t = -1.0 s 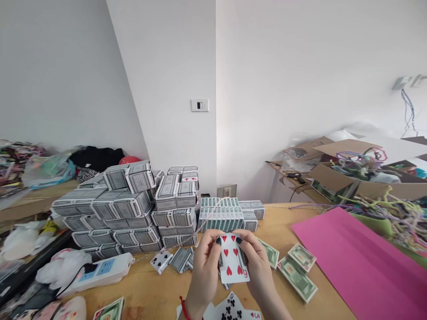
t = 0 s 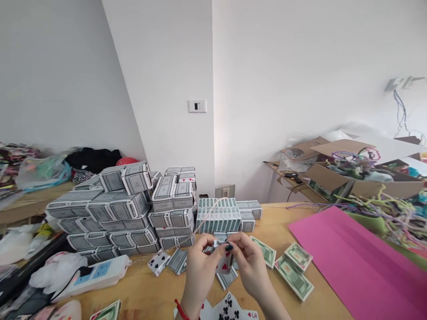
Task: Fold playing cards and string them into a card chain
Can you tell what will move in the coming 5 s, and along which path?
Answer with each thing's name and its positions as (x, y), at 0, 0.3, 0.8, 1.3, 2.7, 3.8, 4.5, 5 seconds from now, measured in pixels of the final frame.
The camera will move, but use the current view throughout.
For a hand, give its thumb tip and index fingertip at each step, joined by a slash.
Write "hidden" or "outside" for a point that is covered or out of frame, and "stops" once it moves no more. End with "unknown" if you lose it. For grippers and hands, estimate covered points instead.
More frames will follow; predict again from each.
six of hearts playing card: (225, 261) (224, 260) (223, 239) (220, 250) (226, 251) (226, 258) (225, 255) (219, 259)
left hand: (226, 242)/(219, 249) (222, 241)/(219, 255) (224, 244)/(224, 241) (215, 245)/(216, 254) (217, 244)/(223, 237) (214, 246)/(216, 256) (223, 241)/(220, 251) (219, 240)/(220, 249)
right hand: (230, 242)/(229, 248) (229, 245)/(227, 254) (240, 234)/(237, 237) (229, 242)/(225, 245) (234, 240)/(232, 240) (235, 237)/(226, 245) (229, 241)/(227, 249) (228, 245)/(227, 254)

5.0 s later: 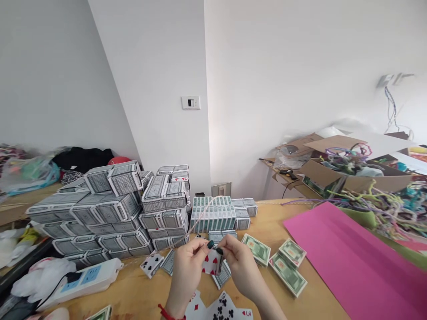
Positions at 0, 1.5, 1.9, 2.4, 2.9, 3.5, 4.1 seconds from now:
six of hearts playing card: (211, 261) (219, 252) (220, 247) (223, 243) (220, 244) stops
left hand: (211, 242)/(213, 250) (206, 245)/(210, 240) (202, 242)/(204, 239) (216, 258)/(220, 259) (209, 256)/(217, 230) stops
right hand: (221, 247)/(220, 256) (224, 240)/(210, 249) (227, 235)/(210, 242) (227, 235)/(226, 245) (222, 238)/(225, 228) (220, 241)/(222, 229) (219, 242)/(222, 231)

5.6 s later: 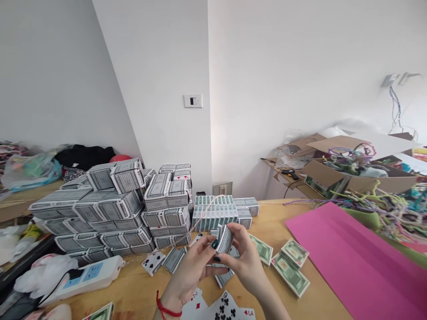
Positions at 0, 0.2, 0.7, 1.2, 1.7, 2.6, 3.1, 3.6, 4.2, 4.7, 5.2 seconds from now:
six of hearts playing card: (223, 240) (222, 245) (225, 245) (228, 244) (230, 245) (222, 282) (222, 284) (219, 280) stops
left hand: (216, 243)/(221, 240) (221, 258)/(220, 244) (221, 263)/(218, 234) (226, 263)/(223, 234) (229, 262)/(227, 233) (220, 302)/(222, 270) (220, 303)/(224, 275) (215, 297)/(219, 268) (216, 297)/(220, 267) (214, 294)/(218, 266) (216, 296)/(221, 269)
right hand: (219, 255)/(226, 230) (223, 260)/(225, 230) (228, 262)/(229, 223) (238, 247)/(238, 220) (242, 236)/(234, 227) (231, 271)/(230, 286) (229, 276)/(225, 277) (226, 280)/(219, 270) (227, 277)/(220, 276) (227, 278)/(226, 290) (227, 276)/(229, 298)

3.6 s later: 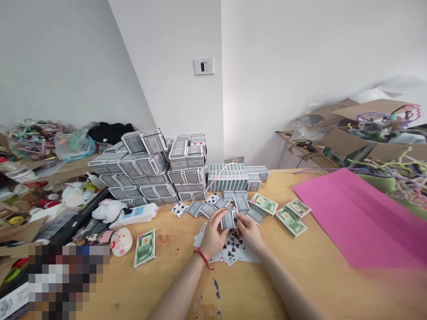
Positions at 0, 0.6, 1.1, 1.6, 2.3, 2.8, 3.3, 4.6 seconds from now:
six of hearts playing card: (229, 220) (229, 220) (229, 219) (230, 221) (231, 218) (237, 226) (241, 224) (236, 218)
black smartphone: (63, 293) (63, 293) (63, 293) (63, 293) (63, 293) (63, 293) (60, 307) (84, 273)
left hand: (226, 230)/(229, 212) (226, 230)/(230, 212) (225, 229)/(228, 211) (227, 229)/(230, 212) (226, 218)/(228, 214) (232, 227)/(230, 238) (91, 303)/(51, 316) (97, 269)/(75, 262)
right hand: (235, 219)/(229, 214) (235, 217)/(230, 218) (236, 218)/(234, 226) (235, 216)/(236, 230) (232, 220)/(233, 223) (244, 215)/(245, 226) (245, 214)/(245, 224) (239, 214)/(238, 212)

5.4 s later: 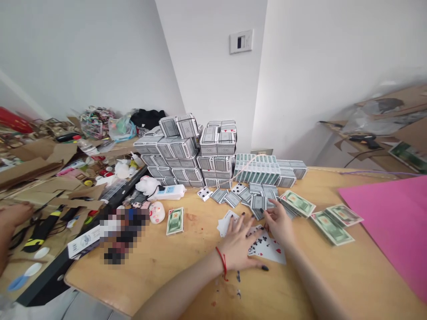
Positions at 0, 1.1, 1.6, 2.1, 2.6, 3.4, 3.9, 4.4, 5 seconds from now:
nine of clubs playing card: (260, 241) (262, 207) (266, 204) (270, 201) (270, 204) (262, 206) stops
ten of clubs playing card: (251, 248) (251, 248) (256, 225) (253, 218) (254, 202) (256, 209) (258, 208) (260, 210) (260, 212)
left hand: (267, 269)/(264, 231) (254, 226)/(247, 196) (256, 238)/(249, 218) (248, 223)/(246, 224) (249, 202)/(251, 210) (251, 206)/(250, 208) (252, 207)/(249, 209) (252, 207)/(256, 207) (256, 209)/(257, 209)
right hand: (265, 211)/(268, 202) (271, 208)/(273, 212) (273, 206)/(276, 212) (276, 204)/(277, 209) (275, 205)/(273, 209) (265, 209)/(267, 218) stops

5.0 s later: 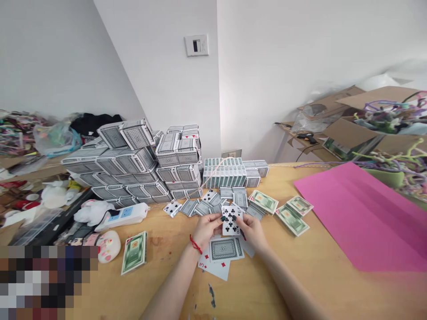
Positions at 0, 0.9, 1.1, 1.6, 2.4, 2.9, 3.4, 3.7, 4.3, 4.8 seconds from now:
nine of clubs playing card: (232, 219) (228, 221) (228, 221) (226, 221) (224, 220) (228, 225) (224, 223) (223, 224) (221, 226) (229, 219)
ten of clubs playing card: (231, 220) (225, 223) (227, 222) (224, 221) (223, 220) (228, 225) (224, 223) (223, 224) (221, 227) (229, 219)
left hand: (226, 219)/(228, 217) (219, 215)/(216, 227) (219, 216)/(219, 224) (217, 214)/(217, 223) (216, 215)/(218, 216) (220, 220)/(222, 222) (234, 224)/(230, 218) (234, 220)/(233, 217) (229, 217)/(230, 219) (224, 214)/(227, 216)
right hand: (236, 218)/(237, 227) (230, 221)/(236, 232) (230, 221)/(236, 231) (229, 220)/(230, 229) (233, 219)/(228, 222) (231, 226)/(233, 226) (231, 228)/(232, 226) (228, 225)/(231, 230) (227, 227)/(227, 232) (233, 219)/(235, 221)

